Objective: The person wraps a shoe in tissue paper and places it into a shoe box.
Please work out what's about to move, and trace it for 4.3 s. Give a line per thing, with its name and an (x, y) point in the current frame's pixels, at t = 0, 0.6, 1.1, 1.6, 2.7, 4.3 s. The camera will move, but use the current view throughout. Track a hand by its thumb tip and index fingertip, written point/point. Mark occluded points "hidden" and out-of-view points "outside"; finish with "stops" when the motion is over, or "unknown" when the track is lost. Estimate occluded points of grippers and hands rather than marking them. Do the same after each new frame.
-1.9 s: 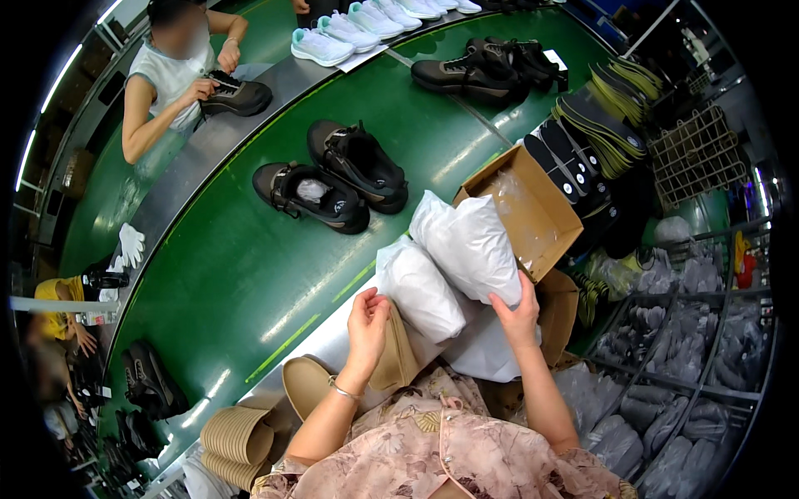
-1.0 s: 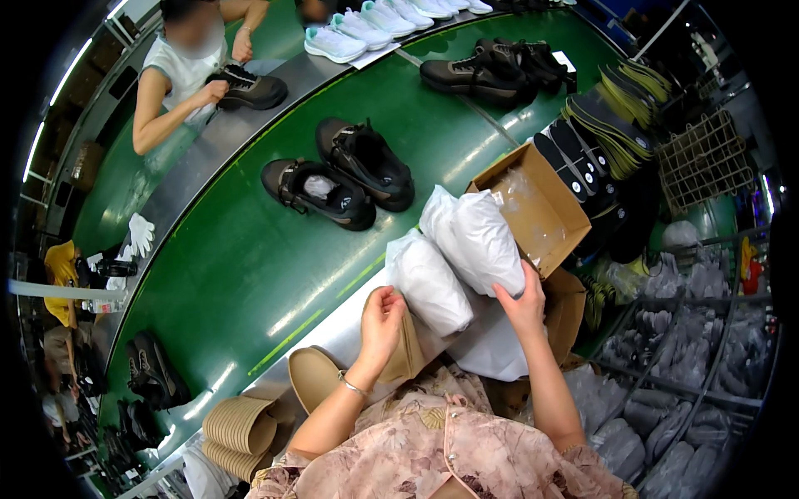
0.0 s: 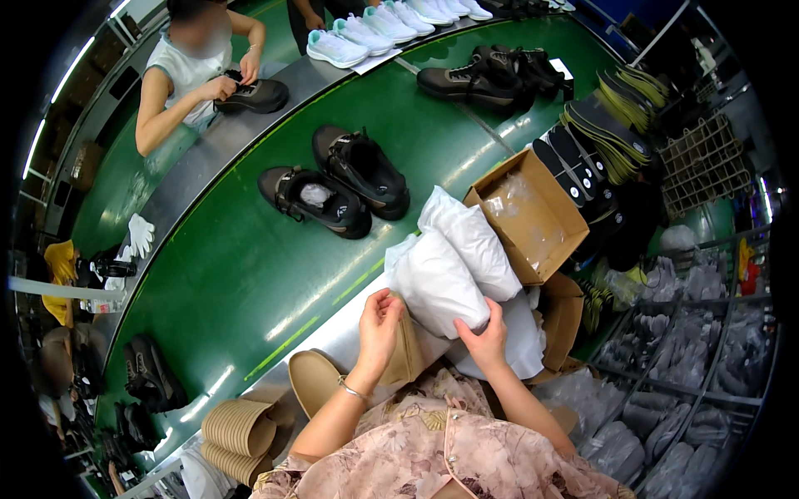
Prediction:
tissue-wrapped shoe form: (439, 283) (395, 284) (393, 210) (361, 172) (336, 184) (336, 184)
black and brown shoe: (361, 171) (361, 171) (361, 171) (354, 179) (351, 191) (327, 196)
left hand: (397, 302)/(389, 292) (376, 257)/(390, 253) (368, 190)/(379, 195) (356, 158)/(350, 153) (350, 173)/(328, 158) (381, 208)/(363, 186)
right hand: (457, 323)/(487, 298) (417, 307)/(435, 283) (410, 231)/(434, 208) (380, 192)/(379, 168) (381, 168)/(377, 166) (485, 287)/(515, 255)

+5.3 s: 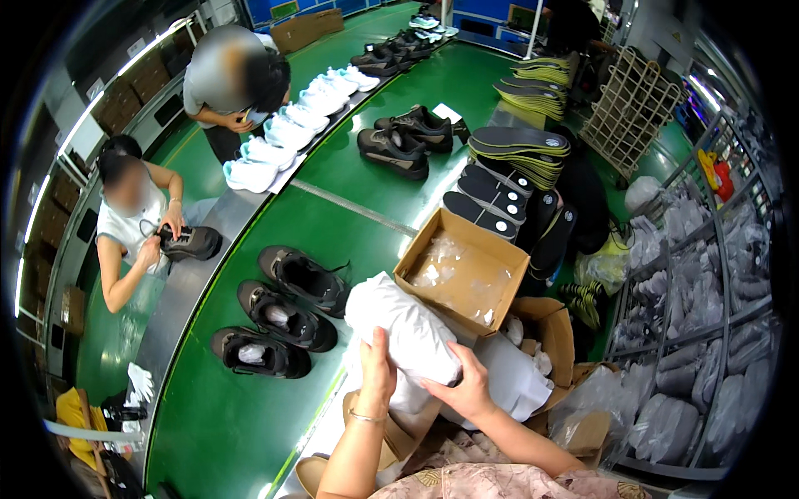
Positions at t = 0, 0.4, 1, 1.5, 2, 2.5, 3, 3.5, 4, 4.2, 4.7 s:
tissue-wrapped shoe form: (404, 329) (360, 339) (348, 300) (348, 301) (343, 303) (322, 301) (301, 294) (300, 298) (302, 294) hidden hidden
black and brown shoe: (306, 281) (306, 281) (306, 281) (304, 279) (299, 281) (297, 284) (294, 286) (288, 285) (284, 286) stops
left hand: (374, 327)/(381, 319) (333, 327)/(350, 319) (300, 291)/(280, 288) (320, 277)/(319, 273) (316, 252)/(304, 257) (314, 275)/(308, 269) (301, 275)/(298, 268) (294, 279)/(295, 272) (291, 280)/(292, 273) stops
right hand: (426, 381)/(451, 344) (381, 381)/(404, 348) (365, 321)/(390, 294) (370, 314)/(388, 282) (368, 322)/(384, 291) (348, 314)/(367, 284) (314, 306)/(323, 282) (312, 314)/(313, 290) (310, 310)/(315, 290) (310, 308)/(314, 292) (303, 308)/(308, 291)

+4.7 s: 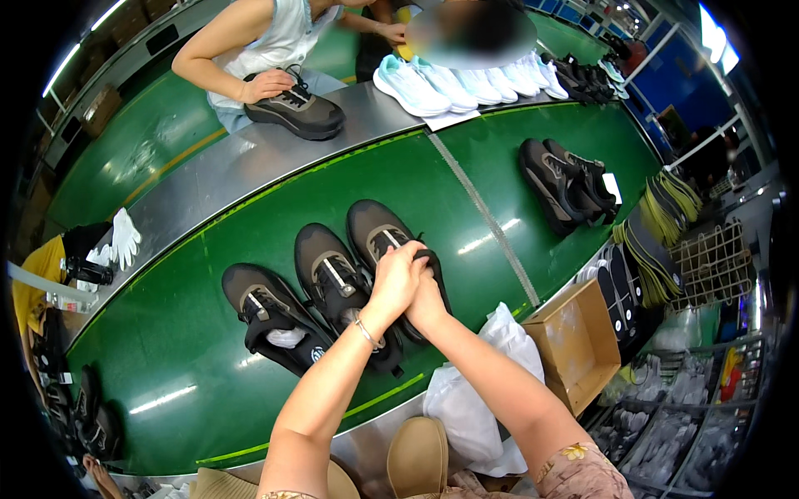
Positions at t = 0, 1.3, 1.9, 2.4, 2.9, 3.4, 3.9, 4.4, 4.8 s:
black and brown shoe: (386, 245) (391, 326) stops
left hand: (422, 259)/(423, 249) (504, 391)/(517, 368) outside outside (309, 478)/(290, 451) (348, 495)/(325, 468) outside/(326, 475) outside/(322, 477) outside/(320, 482)
right hand: (398, 280)/(412, 263) (527, 440)/(527, 436) (537, 492)/(537, 489) outside/(527, 498) outside outside (354, 498)/(354, 498) stops

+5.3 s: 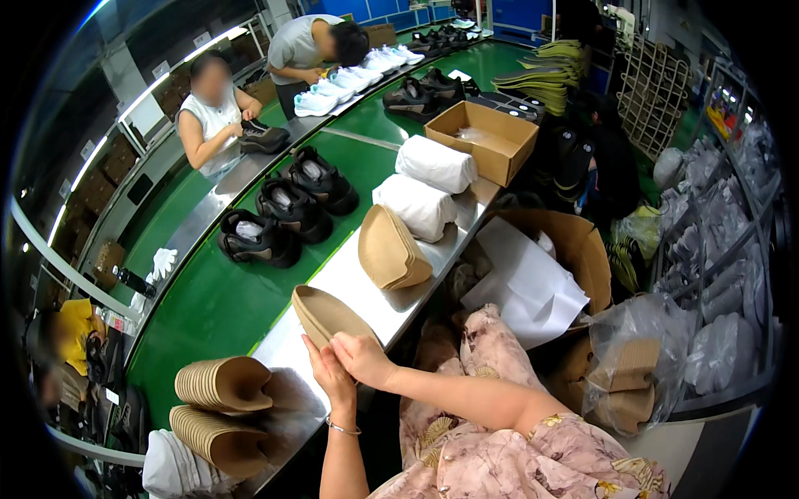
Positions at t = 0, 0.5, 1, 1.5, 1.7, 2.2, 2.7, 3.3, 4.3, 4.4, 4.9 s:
brown cardboard shoe insert: (333, 321) (328, 327) (326, 334) (334, 327) (334, 324) (323, 289) (430, 311) (470, 338) (474, 321) (477, 320) (462, 313)
small stack of cardboard inserts: (328, 327) (327, 334) (328, 341) (335, 335) (335, 332) (322, 341) (310, 342) stops
white tissue paper sheet: (524, 287) (524, 287) (524, 287) (524, 287) (524, 287) (524, 287) (524, 287) (542, 283) (550, 269) (545, 269) (498, 305)
left hand: (325, 348)/(308, 336) (337, 351)/(318, 344) (307, 329)/(297, 326) (310, 331)/(300, 326) (309, 332)/(305, 321) (285, 324)/(282, 315) (361, 346)/(339, 323) (443, 345)/(445, 346) (462, 326)/(462, 329) (463, 325)/(464, 327) (470, 325)/(470, 314)
right hand: (333, 343)/(342, 350) (337, 337)/(341, 340) (332, 342)/(337, 347) (327, 338)/(336, 345) (329, 334)/(337, 339) (354, 295)/(354, 299) (462, 296)/(445, 298) (535, 300)/(535, 304) (517, 309)/(520, 304) (510, 322)/(513, 315) (479, 338)/(484, 332)

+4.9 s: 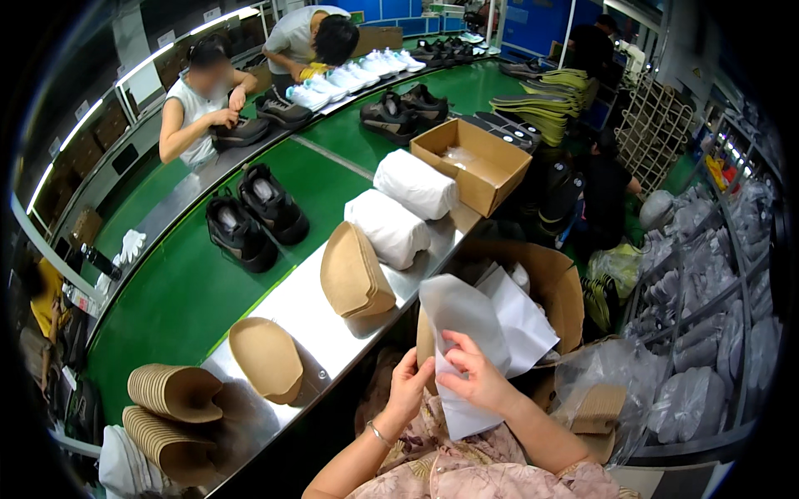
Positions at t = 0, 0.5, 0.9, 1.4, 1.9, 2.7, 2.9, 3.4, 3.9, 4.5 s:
brown cardboard shoe insert: (426, 349) (421, 349) (432, 354) (432, 353) (444, 355) (422, 322) (427, 332) (431, 351) (424, 360) (429, 355)
white tissue paper sheet: (464, 349) (437, 366) (451, 356) (453, 387) (446, 375) (428, 332) (438, 349) (440, 366) (428, 373) (434, 368)
left hand: (433, 360)/(434, 348) (426, 369)/(429, 353) (423, 373)/(428, 358) (430, 382)/(442, 364) (417, 358)/(440, 353) (410, 349)/(413, 329) (411, 354)/(415, 342) (398, 364)/(411, 354) (378, 381)/(425, 347) (391, 352)/(421, 340)
right hand: (440, 379)/(447, 371) (435, 355)/(444, 320) (434, 363)/(451, 320) (442, 391)/(453, 321) (441, 378)/(471, 309) (434, 358)/(461, 305) (461, 336)/(463, 311) (472, 330)/(453, 330) (471, 340)/(444, 344) (474, 335)/(451, 335)

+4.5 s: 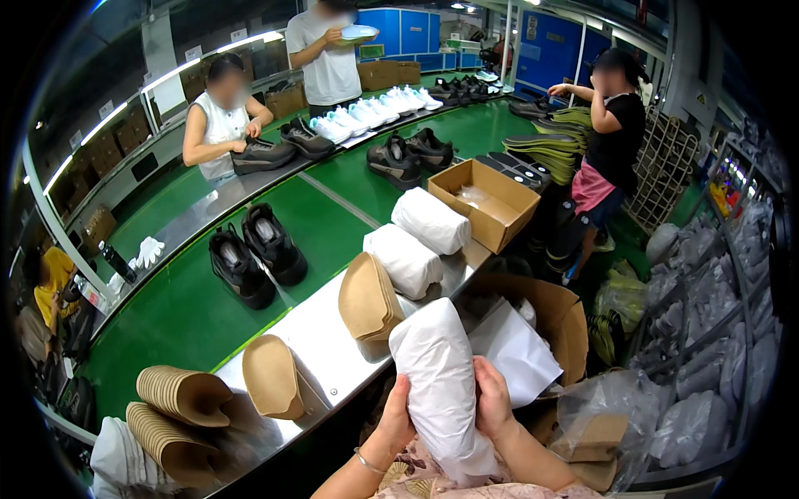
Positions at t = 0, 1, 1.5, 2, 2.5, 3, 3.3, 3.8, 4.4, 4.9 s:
brown cardboard shoe insert: (437, 378) (433, 388) (395, 361) (376, 356) (373, 344) (374, 354) (368, 359) (357, 356) (364, 353) (390, 360)
white tissue paper sheet: (441, 389) (438, 397) (403, 368) (384, 360) (376, 345) (377, 354) (372, 360) (359, 356) (365, 353) (391, 360)
left hand: (402, 373)/(429, 365) (418, 410)/(436, 383) (363, 369)/(391, 346) (332, 350)/(357, 326) (353, 355)/(369, 331) (332, 361)/(366, 329) (324, 368)/(360, 330) (323, 381)/(361, 333) (340, 375)/(381, 329) (351, 374)/(419, 343)
right hand: (480, 360)/(459, 361) (462, 361)/(444, 352) (463, 418)/(460, 370) (469, 413)/(467, 380) (430, 408)/(458, 335) (438, 393)/(459, 371) (445, 390)/(453, 377) (443, 388)/(438, 379) (457, 383)/(438, 371) (462, 412)/(428, 379)

